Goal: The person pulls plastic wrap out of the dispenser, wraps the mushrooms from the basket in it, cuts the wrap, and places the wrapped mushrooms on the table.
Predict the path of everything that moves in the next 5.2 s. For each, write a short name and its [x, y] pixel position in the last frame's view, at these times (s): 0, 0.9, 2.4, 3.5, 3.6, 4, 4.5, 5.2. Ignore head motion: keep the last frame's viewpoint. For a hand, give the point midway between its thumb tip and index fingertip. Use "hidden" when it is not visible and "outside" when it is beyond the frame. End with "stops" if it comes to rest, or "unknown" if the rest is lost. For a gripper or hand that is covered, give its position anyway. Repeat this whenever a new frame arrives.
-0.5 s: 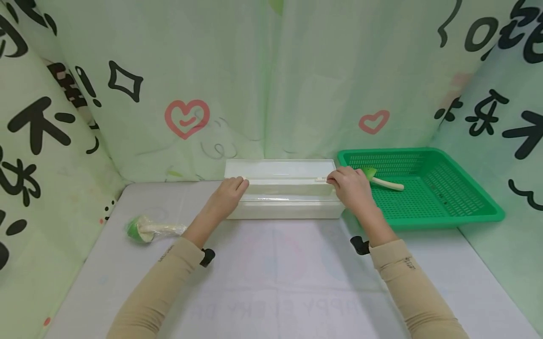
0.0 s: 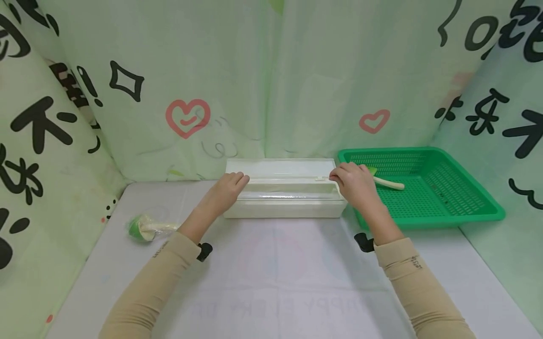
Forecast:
clear plastic wrap sheet: [288, 187] [288, 183] [289, 179] [290, 178] [290, 178] [293, 177] stops
left hand: [251, 181] [252, 174] [253, 166] [255, 164] [255, 164] [256, 161] stops
right hand: [336, 178] [340, 170] [342, 164] [344, 161] [345, 160] [350, 159] [352, 158] [356, 155]

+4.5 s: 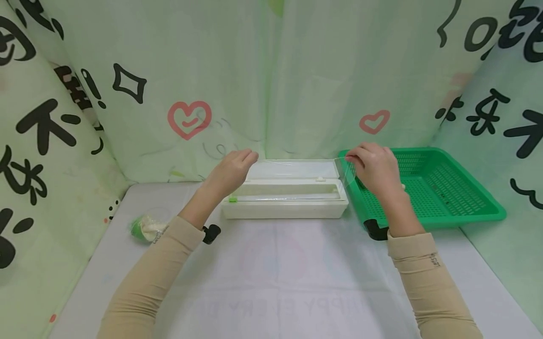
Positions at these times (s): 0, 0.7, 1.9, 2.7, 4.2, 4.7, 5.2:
clear plastic wrap sheet: [294, 177] [296, 175] [298, 170] [299, 167] [309, 205] [301, 239] [293, 248]
left hand: [259, 162] [260, 159] [262, 151] [262, 145] [275, 222] [264, 268] [257, 281]
right hand: [353, 159] [356, 155] [361, 147] [366, 142] [390, 194] [374, 269] [349, 291]

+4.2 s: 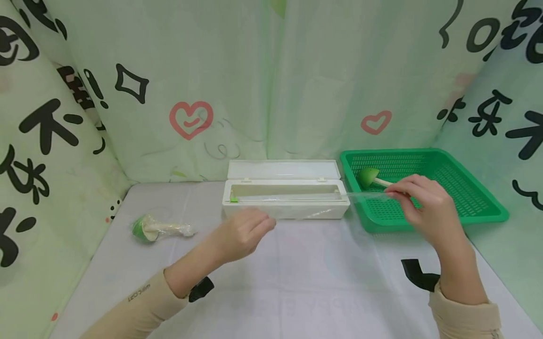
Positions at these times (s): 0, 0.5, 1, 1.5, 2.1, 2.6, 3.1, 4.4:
clear plastic wrap sheet: [311, 205] [302, 240] [294, 248] stops
left hand: [276, 222] [265, 268] [258, 281] [255, 282] [251, 278] stops
right hand: [392, 194] [376, 270] [350, 291] [344, 291] [346, 290] [369, 210] [377, 161] [371, 176]

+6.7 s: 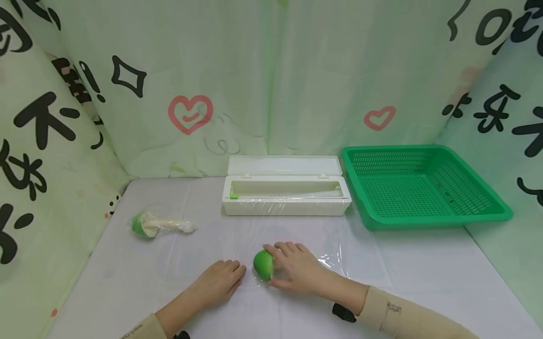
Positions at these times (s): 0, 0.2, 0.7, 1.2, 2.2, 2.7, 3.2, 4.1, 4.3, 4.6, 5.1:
green-capped toy mushroom: [273, 265] [274, 264] [277, 254] [278, 254] [277, 237] [278, 233] [278, 230] stops
clear plastic wrap sheet: [292, 240] [292, 238] [290, 239] [288, 239] [285, 228] [285, 223] stops
left hand: [251, 274] [252, 277] [251, 279] [250, 270] [248, 232] [254, 218] [263, 219] stops
right hand: [274, 261] [276, 259] [300, 263] [320, 278] [321, 237] [315, 226] [314, 231] [329, 242] [330, 239] [334, 233] [321, 241]

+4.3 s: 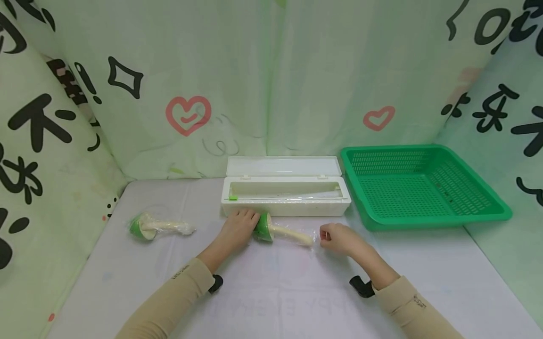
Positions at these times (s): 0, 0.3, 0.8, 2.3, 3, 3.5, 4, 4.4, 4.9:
green-capped toy mushroom: [279, 231] [280, 227] [280, 229] [282, 229] [282, 226] [283, 225] [285, 221] [283, 217] [280, 210]
clear plastic wrap sheet: [286, 223] [287, 222] [288, 223] [288, 220] [287, 218] [288, 218] [289, 214] [289, 211] [289, 205]
left hand: [262, 220] [263, 219] [263, 219] [272, 220] [278, 225] [280, 222] [283, 227] [280, 218] [277, 211]
right hand: [330, 240] [333, 234] [321, 242] [322, 236] [309, 235] [308, 230] [310, 223] [309, 218] [312, 207]

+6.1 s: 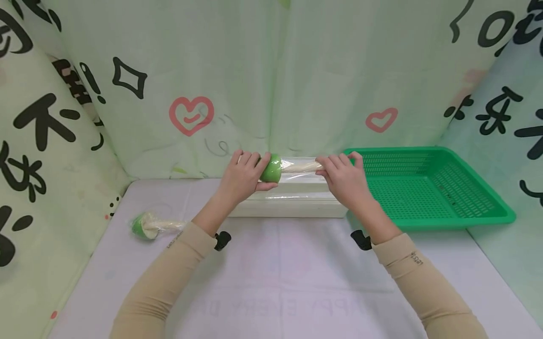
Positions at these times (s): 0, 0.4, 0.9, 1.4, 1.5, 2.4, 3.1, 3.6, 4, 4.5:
green-capped toy mushroom: [286, 168] [287, 161] [288, 154] [290, 145] [291, 143] [297, 143] [296, 231] [292, 251] [294, 247] [293, 241]
clear plastic wrap sheet: [295, 176] [295, 171] [296, 166] [298, 162] [299, 161] [303, 161] [303, 220] [300, 232] [298, 228] [296, 226]
left hand: [279, 171] [281, 165] [282, 156] [283, 148] [283, 145] [288, 145] [288, 230] [286, 249] [289, 242] [291, 234]
right hand: [323, 165] [325, 158] [328, 152] [331, 144] [332, 141] [340, 142] [335, 230] [325, 253] [322, 248] [317, 243]

